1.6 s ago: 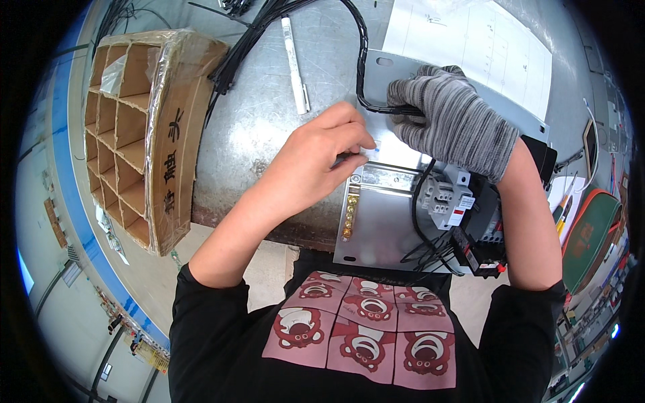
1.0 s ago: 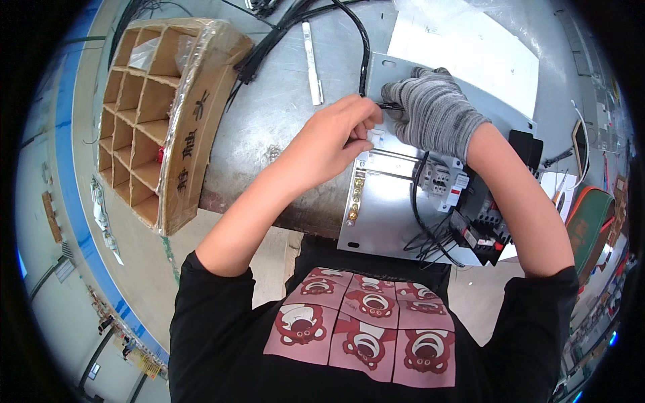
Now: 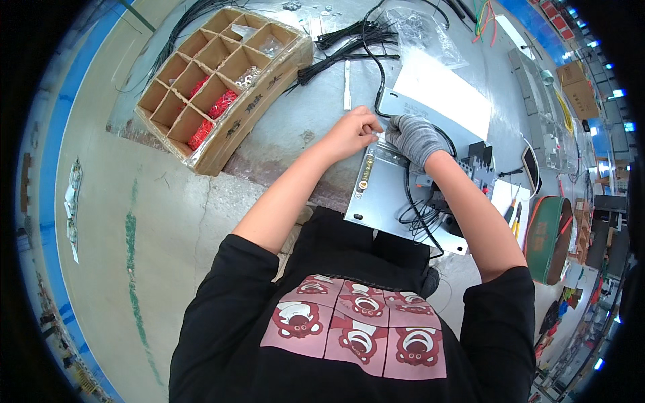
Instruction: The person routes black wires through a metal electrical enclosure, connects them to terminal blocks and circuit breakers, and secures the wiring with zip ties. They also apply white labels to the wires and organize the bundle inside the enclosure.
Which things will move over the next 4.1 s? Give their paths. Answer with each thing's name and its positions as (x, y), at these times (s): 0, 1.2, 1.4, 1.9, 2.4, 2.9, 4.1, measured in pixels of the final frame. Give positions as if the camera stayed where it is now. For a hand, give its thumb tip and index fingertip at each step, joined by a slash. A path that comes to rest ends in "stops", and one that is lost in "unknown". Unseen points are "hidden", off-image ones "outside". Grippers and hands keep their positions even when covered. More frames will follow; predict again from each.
small bunch of black zip ties: hidden (517, 179) (517, 179) (517, 179) (505, 156) (504, 151) (368, 93)
left hand: (375, 139)/(378, 133) (362, 117)/(364, 112) (349, 115)/(350, 107) (356, 136)/(358, 130) (371, 130)/(373, 125) (350, 63)/(354, 60) (344, 114)/(353, 125)
right hand: (390, 132)/(394, 130) (488, 239)/(487, 233) (512, 215)/(512, 212) (498, 163)/(501, 161) (495, 157)/(502, 158) (495, 155)/(497, 152) (389, 46)/(381, 43)

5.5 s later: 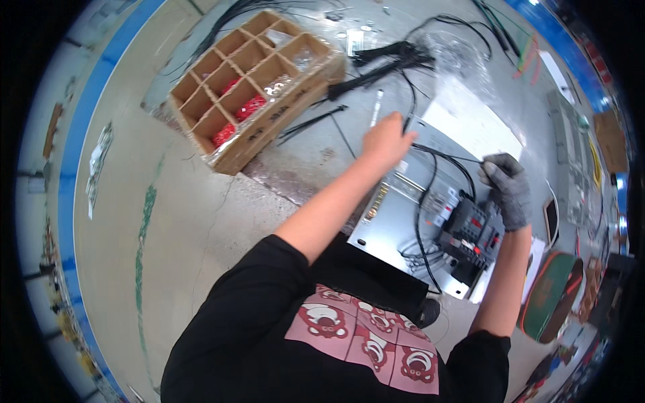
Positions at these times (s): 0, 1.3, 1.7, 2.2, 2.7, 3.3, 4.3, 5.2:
black wire bundle: (421, 147) (409, 171) (409, 171) (410, 170) stops
black zip tie: (456, 157) (434, 165) (437, 165) (428, 168) (428, 170) (433, 176) (421, 175) (417, 162)
left hand: (408, 134)/(396, 123) (398, 161)/(401, 147) (392, 159)/(399, 145) (389, 164)/(399, 149) (389, 164)/(398, 152) (392, 169)/(396, 155) (393, 170)/(393, 160) (406, 161)/(406, 155)
right hand: (487, 165)/(486, 160) (466, 160)/(465, 156) (468, 161)/(468, 157) (455, 165)/(456, 160) (458, 170)/(458, 166) (456, 175)/(459, 173) (448, 187)/(450, 182) (419, 168)/(422, 160)

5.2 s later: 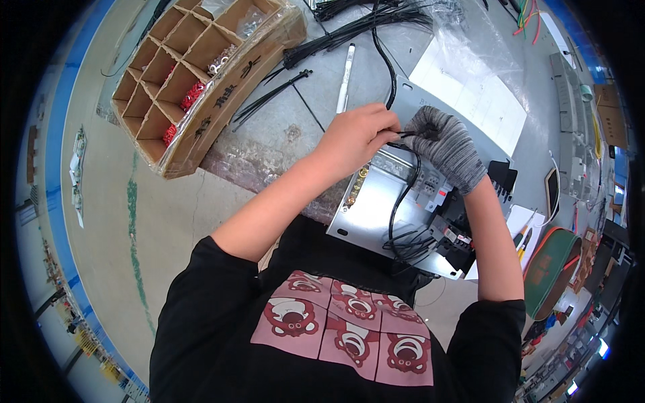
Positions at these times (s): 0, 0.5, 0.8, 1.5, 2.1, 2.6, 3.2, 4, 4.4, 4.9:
black wire bundle: (401, 146) (399, 145) (407, 147) (402, 149) (390, 152) (399, 154) (398, 147) (407, 156) (415, 147) (413, 145)
black zip tie: (405, 134) (402, 136) (408, 137) (403, 136) (407, 140) (390, 142) (390, 144) (392, 134) hidden hidden
left hand: (392, 135)/(391, 127) (388, 135)/(389, 129) (399, 138)/(399, 130) (382, 144)/(383, 137) (384, 140)/(389, 135) (388, 151)/(393, 139) (387, 152)/(390, 138) (378, 144)/(391, 130) (401, 152)/(406, 144) (401, 151)/(406, 143)
right hand: (408, 141)/(411, 130) (406, 141)/(412, 128) (411, 140)/(413, 125) (445, 172)/(437, 141) (395, 155)/(399, 149) (401, 146)/(404, 137) (402, 142)/(395, 135) (412, 123)/(408, 117) (425, 152)/(426, 142) (429, 157)/(428, 149)

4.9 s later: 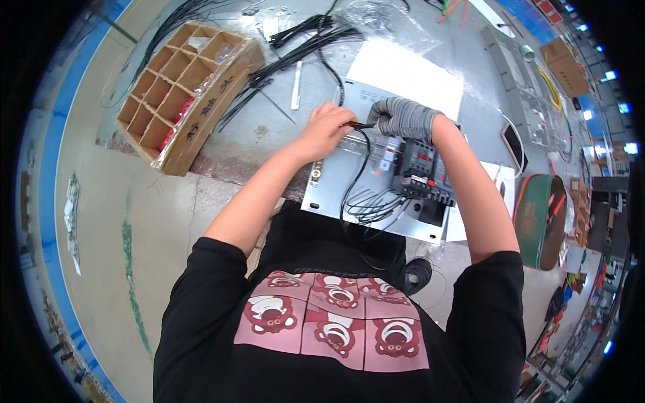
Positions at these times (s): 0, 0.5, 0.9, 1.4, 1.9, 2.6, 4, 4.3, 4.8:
black wire bundle: (360, 125) (369, 119) (365, 119) (364, 126) (362, 125) (363, 132) (366, 139) (366, 141) (366, 145)
left hand: (351, 132)/(354, 125) (357, 130)/(361, 120) (374, 228)/(391, 202) (375, 226)/(380, 216) (381, 227)/(386, 223) (376, 247)/(378, 242) (307, 230)/(326, 209) (333, 265)/(364, 248) (342, 281)/(361, 238)
right hand: (375, 130)/(374, 126) (405, 124)/(404, 120) (425, 133)/(424, 125) (420, 146)/(419, 147) (432, 152)/(435, 141) (434, 192)/(431, 185) (434, 190)/(427, 191) (433, 190)/(425, 193) (424, 192)/(415, 198)

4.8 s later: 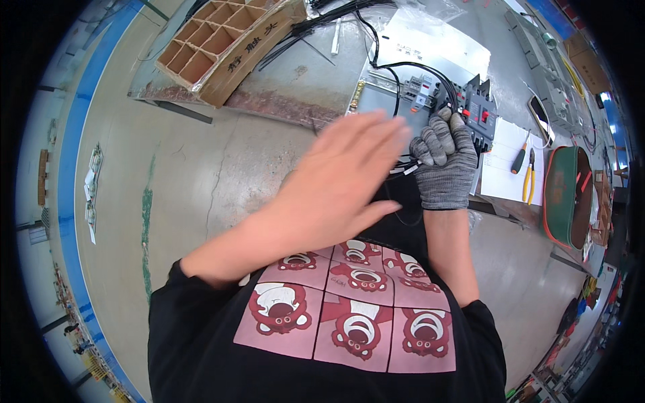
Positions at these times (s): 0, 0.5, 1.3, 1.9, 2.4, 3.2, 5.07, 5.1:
black wire bundle: (399, 64) (394, 62) (397, 58) (398, 62) (390, 75) (381, 79) (369, 71) (369, 70)
left hand: (377, 195)/(399, 134) (343, 184)/(329, 183) (348, 176)/(345, 171) (323, 198)/(320, 189) (338, 149)/(343, 138) (378, 79)/(379, 88) (371, 75)/(374, 82) (372, 77)/(373, 83)
right hand: (457, 115)/(449, 113) (458, 113)/(447, 111) (452, 112)/(434, 107) (410, 155)/(394, 136) (400, 74)/(394, 74) (385, 81)/(386, 83) (365, 69)/(379, 79) (366, 70)/(380, 80)

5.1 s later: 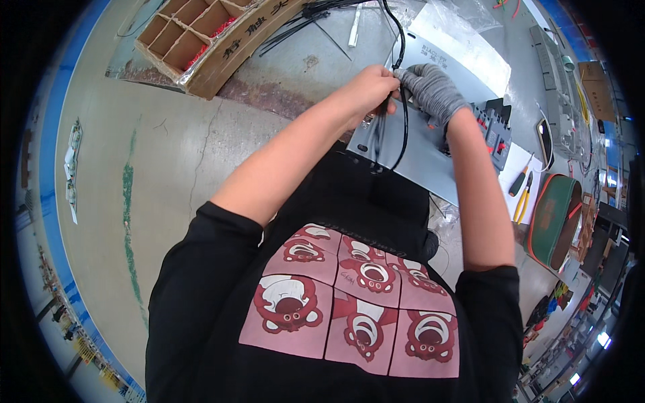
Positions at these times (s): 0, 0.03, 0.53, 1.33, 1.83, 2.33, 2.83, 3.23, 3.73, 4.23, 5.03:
black wire bundle: (396, 75) (396, 74) (398, 84) (395, 87) (397, 87) (398, 90) (404, 90) (410, 92) (400, 89) stops
left hand: (399, 82)/(400, 89) (399, 84)/(399, 90) (391, 92)/(400, 95) (391, 100)/(380, 101) (382, 111)/(388, 94) (397, 106)/(403, 108) (409, 106)/(415, 107) (401, 99)/(408, 105) (422, 184)/(412, 182) (410, 110)/(417, 110) (405, 114)/(390, 114)
right hand: (392, 73)/(403, 83) (393, 74)/(403, 83) (408, 87)/(416, 84) (395, 96)/(392, 105) (395, 102)/(390, 106) (411, 91)/(413, 85) (420, 101)/(423, 97) (412, 126)/(413, 118) (396, 98)/(398, 110) (421, 103)/(421, 99) (403, 98)/(398, 110)

